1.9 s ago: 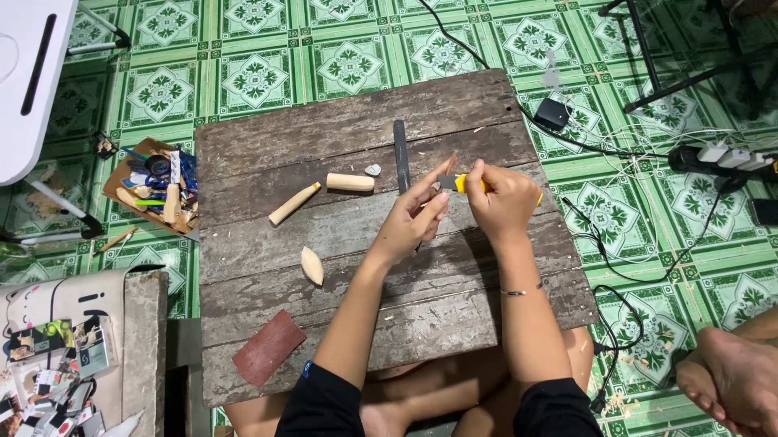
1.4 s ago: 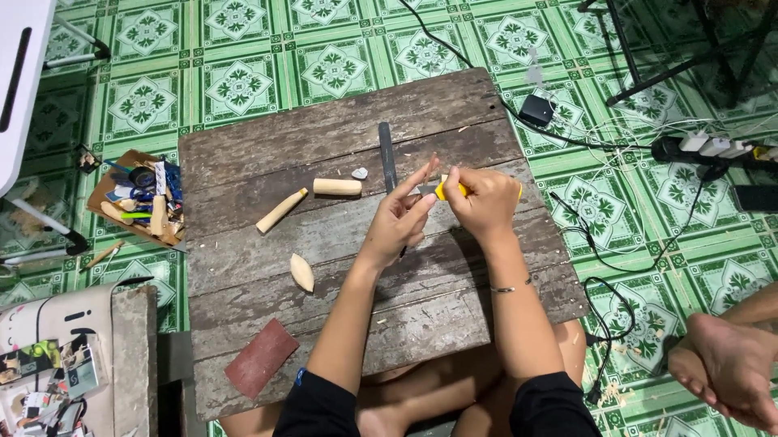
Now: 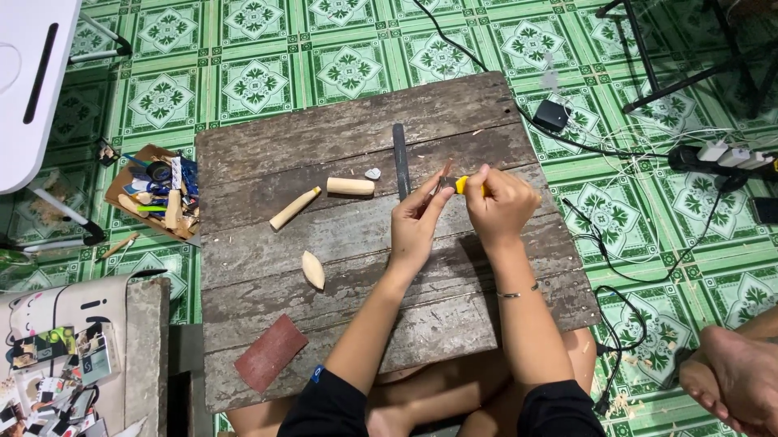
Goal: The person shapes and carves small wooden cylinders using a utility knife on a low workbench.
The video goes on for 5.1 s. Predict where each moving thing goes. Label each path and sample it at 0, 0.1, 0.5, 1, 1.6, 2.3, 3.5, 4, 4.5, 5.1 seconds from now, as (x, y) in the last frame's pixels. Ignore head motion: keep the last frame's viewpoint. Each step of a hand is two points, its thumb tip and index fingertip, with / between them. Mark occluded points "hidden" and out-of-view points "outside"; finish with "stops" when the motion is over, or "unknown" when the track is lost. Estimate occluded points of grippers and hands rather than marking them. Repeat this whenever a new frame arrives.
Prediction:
left hand: (449, 194)/(444, 171) (446, 193)/(442, 172) (454, 199)/(449, 172) (455, 199)/(449, 175) (451, 196)/(449, 174) (450, 195)/(449, 173) (440, 190)/(449, 166) (434, 188)/(449, 162) (457, 198)/(454, 169) (453, 198)/(449, 180)

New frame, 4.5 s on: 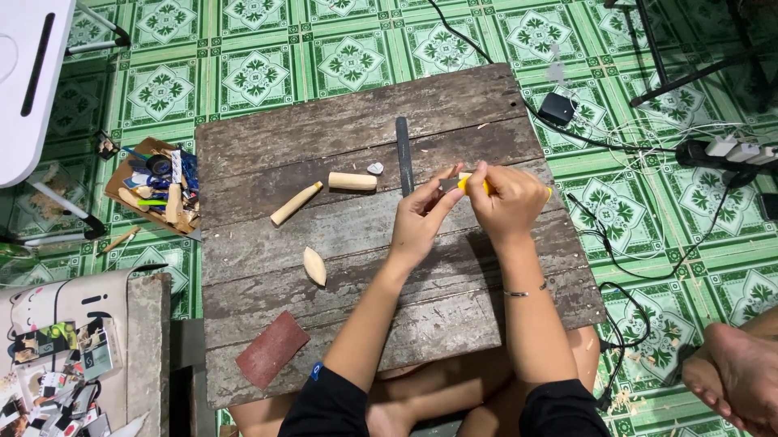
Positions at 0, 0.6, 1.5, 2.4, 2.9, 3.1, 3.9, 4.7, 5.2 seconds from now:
yellow utility knife: (467, 185) (468, 185) (463, 185) (470, 180) (464, 183) (464, 183) (486, 170) (473, 177) (473, 177)
left hand: (461, 193)/(458, 164) (456, 194)/(453, 175) (454, 193)/(452, 170) (451, 185)/(447, 163) (456, 191)/(456, 175) (454, 190)/(454, 178) (440, 182)/(455, 162) stops
right hand: (483, 162)/(488, 194) (485, 164)/(488, 197) (480, 165)/(485, 196) (487, 157)/(484, 189) (478, 163)/(480, 194) (478, 162)/(477, 194) (506, 147)/(494, 191) (489, 151)/(486, 190) (489, 150)/(486, 191)

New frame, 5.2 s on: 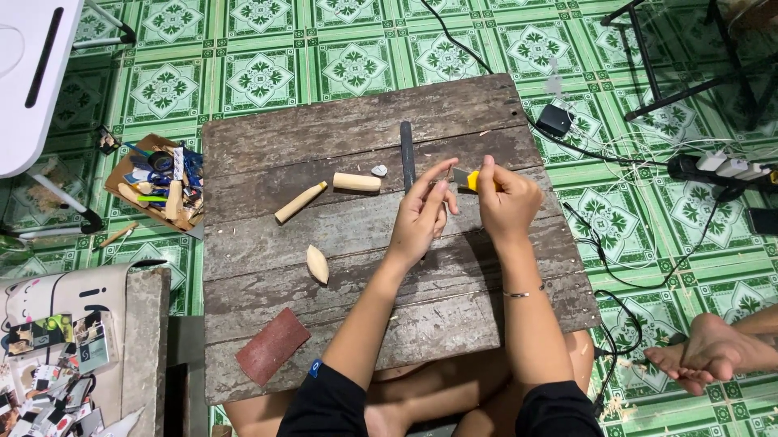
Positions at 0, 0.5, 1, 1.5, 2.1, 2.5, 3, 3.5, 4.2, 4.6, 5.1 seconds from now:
yellow utility knife: (474, 181) (462, 185) (463, 187) (467, 186) (468, 185) (470, 186) (466, 186) (468, 190) (498, 183) (509, 181) (508, 186)
thin dark pencil-like stick: (444, 187) (435, 196) (436, 196) (440, 196) (442, 196) (447, 195) (450, 201) (456, 202) (449, 194) (445, 194) (435, 195)
left hand: (442, 184)/(454, 158) (460, 198)/(452, 160) (459, 195)/(453, 162) (462, 195)/(456, 164) (463, 189)/(457, 162) (461, 188)/(454, 165) (460, 193)/(456, 169) (465, 202)/(464, 174) (451, 194)/(464, 164) (444, 190)/(450, 174) (433, 184)/(441, 168)
right hand: (490, 155)/(486, 195) (477, 167)/(482, 203) (480, 168)/(483, 201) (488, 168)/(486, 200) (490, 168)/(486, 199) (493, 170)/(485, 200) (488, 174)/(469, 200) (479, 170)/(470, 210) (451, 190)/(461, 180) (475, 172)/(471, 171) (482, 177)/(465, 179)

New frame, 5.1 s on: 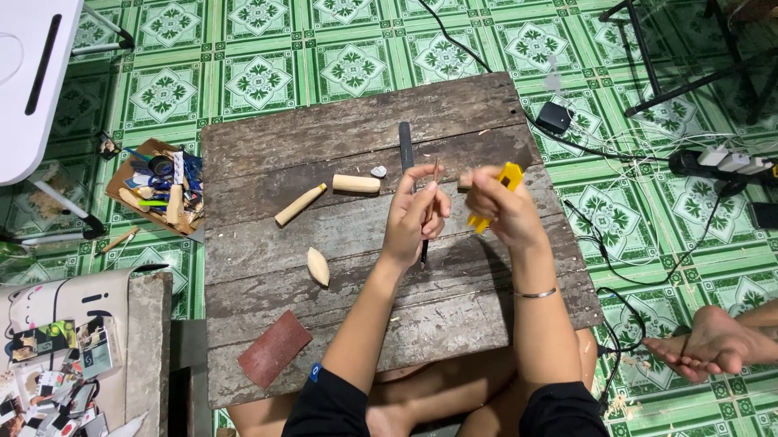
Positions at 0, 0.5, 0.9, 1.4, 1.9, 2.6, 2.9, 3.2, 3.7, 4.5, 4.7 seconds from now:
yellow utility knife: (506, 185) (470, 185) (469, 186) (469, 186) (470, 184) (501, 175) (497, 180) (495, 182) (482, 200) (476, 207) (472, 206)
thin dark pencil-like stick: (433, 194) (440, 191) (437, 190) (437, 190) (439, 190) (448, 187) stops
left hand: (431, 184)/(438, 167) (439, 185)/(445, 165) (453, 192)/(445, 168) (453, 189)/(444, 174) (454, 188)/(446, 180) (453, 189)/(453, 175) (451, 191)/(451, 176) (450, 188)/(451, 174) stops
right hand: (480, 176)/(463, 178) (471, 167)/(475, 196) (466, 170)/(480, 195) (468, 170)/(480, 191) (472, 169)/(479, 187) (475, 172)/(474, 169) (460, 176)/(464, 160) (457, 175)/(462, 169) (463, 175)/(463, 163) (459, 176)/(461, 172) (457, 178)/(458, 172)

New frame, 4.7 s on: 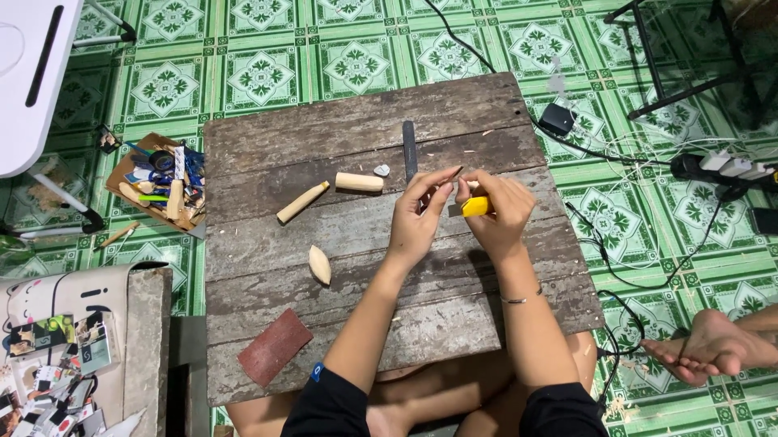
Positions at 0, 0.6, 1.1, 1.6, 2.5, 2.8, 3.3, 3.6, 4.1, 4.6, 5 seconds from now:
yellow utility knife: (477, 206) (470, 204) (476, 188) (489, 187) (504, 180) (483, 183) (469, 184) stops
thin dark pencil-like stick: (447, 183) (446, 183) (433, 175) (438, 179) (450, 182) (437, 179) stops
left hand: (452, 188)/(457, 169) (450, 185)/(456, 168) (435, 179)/(441, 161) (443, 184)/(447, 167) (451, 187)/(457, 174) (443, 181)/(446, 164) (440, 187)/(445, 163) (447, 186)/(448, 163) (448, 183)/(448, 169) (452, 185)/(451, 173) (444, 180)/(444, 174)
right hand: (462, 178)/(463, 171) (457, 181)/(463, 178) (462, 166)/(462, 162) (450, 180)/(460, 163) (468, 167)/(465, 163) (462, 180)/(456, 162) (452, 190)/(453, 164) (450, 189)/(454, 165) (448, 186)/(454, 160) stops

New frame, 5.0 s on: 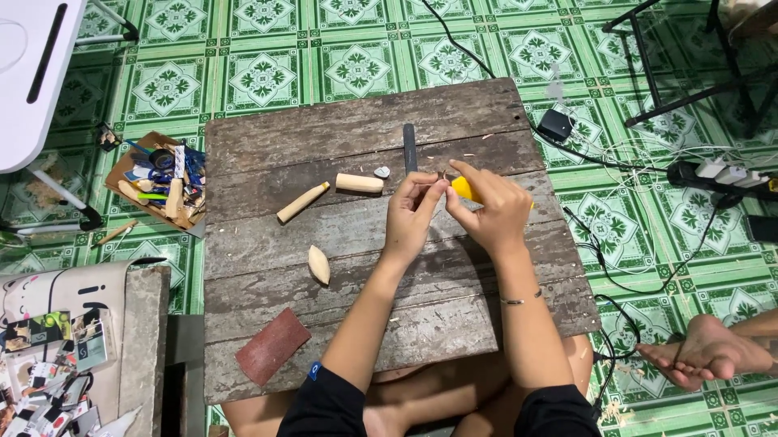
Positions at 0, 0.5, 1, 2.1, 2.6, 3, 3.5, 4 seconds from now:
left hand: (445, 183)/(445, 178) (449, 184)/(447, 169) (450, 189)/(453, 166) (446, 187)/(451, 168) (444, 182)/(448, 165) (451, 189)/(459, 167) (443, 186)/(449, 169) (437, 183)/(440, 166)

